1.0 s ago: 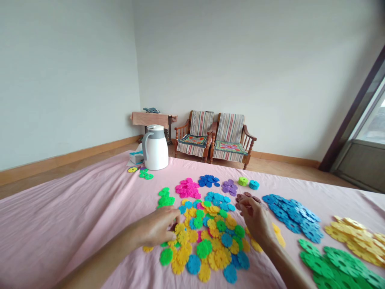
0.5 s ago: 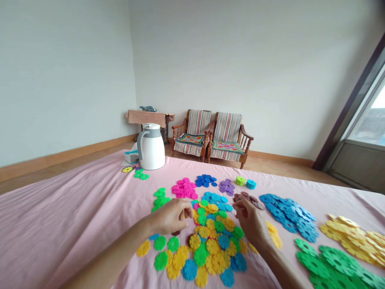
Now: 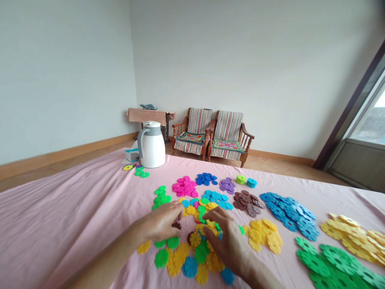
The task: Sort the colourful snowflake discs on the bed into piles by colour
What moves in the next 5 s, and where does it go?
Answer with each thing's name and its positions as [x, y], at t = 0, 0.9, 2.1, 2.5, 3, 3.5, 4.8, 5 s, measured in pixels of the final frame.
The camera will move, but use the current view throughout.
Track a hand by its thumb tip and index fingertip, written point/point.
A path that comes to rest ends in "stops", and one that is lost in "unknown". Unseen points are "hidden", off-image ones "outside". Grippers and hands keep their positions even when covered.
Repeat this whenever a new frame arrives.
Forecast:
brown snowflake disc: [177, 226] [191, 221] hidden hidden hidden hidden hidden hidden
brown snowflake disc: [189, 238] [200, 228] hidden hidden hidden hidden hidden hidden
left hand: [176, 231]/[181, 224] [189, 220]/[194, 220] [189, 204]/[191, 206] [190, 217]/[200, 210] [190, 217]/[203, 208] [189, 216]/[203, 213] [197, 214]/[211, 206] [196, 214]/[207, 217]
right hand: [209, 227]/[204, 222] [204, 229]/[200, 232] [250, 199]/[248, 198] [216, 218]/[218, 203] [209, 225]/[210, 205] [206, 231]/[202, 220] [225, 216]/[219, 220] [224, 215]/[219, 221]

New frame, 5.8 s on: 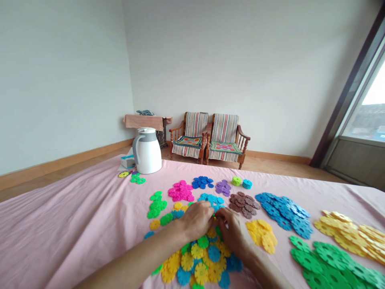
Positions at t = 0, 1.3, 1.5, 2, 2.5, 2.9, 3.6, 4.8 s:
green snowflake disc: hidden [166, 220] [166, 220] [166, 220] [163, 210] [161, 203] hidden hidden
light blue snowflake disc: [177, 214] [177, 214] [177, 214] [177, 214] [172, 211] [169, 208] [177, 200] hidden
left hand: [214, 220]/[212, 222] [149, 194]/[149, 193] [145, 192]/[145, 192] [163, 199]/[167, 197] [175, 215]/[181, 214] [171, 201]/[173, 202] [178, 199]/[179, 200] [171, 226]/[178, 219]

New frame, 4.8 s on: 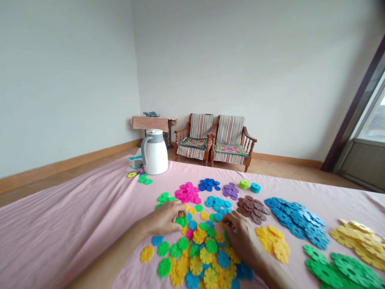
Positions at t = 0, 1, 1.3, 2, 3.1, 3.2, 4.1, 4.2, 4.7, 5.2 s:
light blue snowflake disc: [189, 217] [189, 217] [189, 217] [189, 217] [183, 218] [183, 218] [187, 207] [188, 206] [208, 224] hidden
green snowflake disc: [181, 222] [171, 202] hidden hidden hidden hidden hidden hidden hidden hidden
left hand: [179, 228]/[186, 221] [169, 196]/[169, 196] [184, 220]/[188, 214] [189, 221]/[190, 222] [183, 224]/[188, 218] [184, 224]/[188, 218] [187, 207]/[189, 208] [188, 207]/[190, 208] [208, 228]/[212, 219] [193, 233]/[203, 225]
right hand: [228, 225]/[223, 228] [228, 225]/[223, 227] [228, 225]/[223, 228] [228, 224]/[223, 228] [228, 225]/[223, 228] [228, 225]/[223, 228] [227, 225]/[222, 227] [225, 224]/[221, 226] [210, 231]/[209, 230] [227, 215]/[227, 211]

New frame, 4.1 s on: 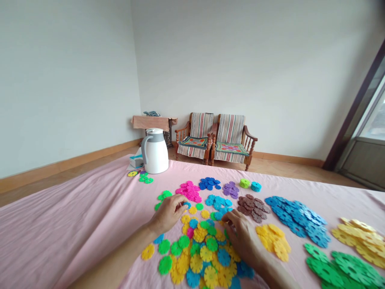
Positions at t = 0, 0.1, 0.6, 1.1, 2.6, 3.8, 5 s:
light blue snowflake disc: [187, 206] [188, 204] [208, 223] hidden hidden hidden hidden
pink snowflake disc: [190, 233] [190, 233] [190, 233] [190, 233] [190, 233] [191, 231] [197, 210]
left hand: [187, 205]/[189, 206] [188, 206]/[191, 207] [208, 226]/[212, 218] [193, 231]/[203, 223] [153, 246]/[159, 236] [190, 240]/[195, 231] [198, 218]/[200, 219]
right hand: [227, 223]/[223, 226] [225, 222]/[221, 224] [210, 229]/[209, 228] [227, 213]/[227, 209] [227, 215]/[226, 213] [229, 215]/[225, 214] [230, 215]/[227, 218]

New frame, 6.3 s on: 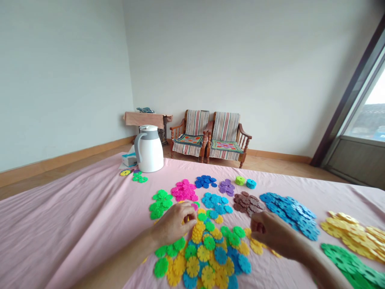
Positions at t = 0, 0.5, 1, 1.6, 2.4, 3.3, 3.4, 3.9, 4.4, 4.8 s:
left hand: [194, 221]/[194, 226] [191, 221]/[190, 226] [190, 222]/[191, 227] [189, 223]/[194, 228] [192, 217]/[203, 211] [194, 219]/[208, 212] [195, 219]/[210, 211] [185, 207]/[196, 207] [179, 214]/[184, 212] [181, 219]/[188, 215]
right hand: [257, 232]/[257, 236] [250, 248]/[245, 242] [267, 220]/[266, 224] [219, 231]/[211, 228] [230, 221]/[220, 221] [230, 218]/[218, 214] [230, 220]/[218, 218] [222, 221]/[210, 217] [222, 217]/[216, 220] [222, 219]/[216, 221]

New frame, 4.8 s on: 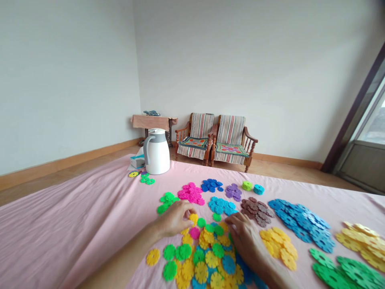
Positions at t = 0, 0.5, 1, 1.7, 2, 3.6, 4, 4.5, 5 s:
yellow snowflake disc: [193, 218] [197, 218] [216, 227] hidden hidden hidden hidden hidden hidden
left hand: [189, 222]/[196, 218] [195, 220]/[200, 223] [217, 229]/[217, 226] [200, 209]/[202, 210] [192, 224]/[195, 221] [211, 246]/[216, 230] [209, 230]/[212, 233] [208, 228]/[210, 228] [209, 239]/[216, 234]
right hand: [230, 224]/[224, 225] [231, 224]/[224, 225] [218, 227]/[218, 228] [269, 217]/[269, 223] [241, 222]/[239, 228] [249, 225]/[249, 230] [230, 233]/[228, 234] [243, 224]/[240, 228] unknown

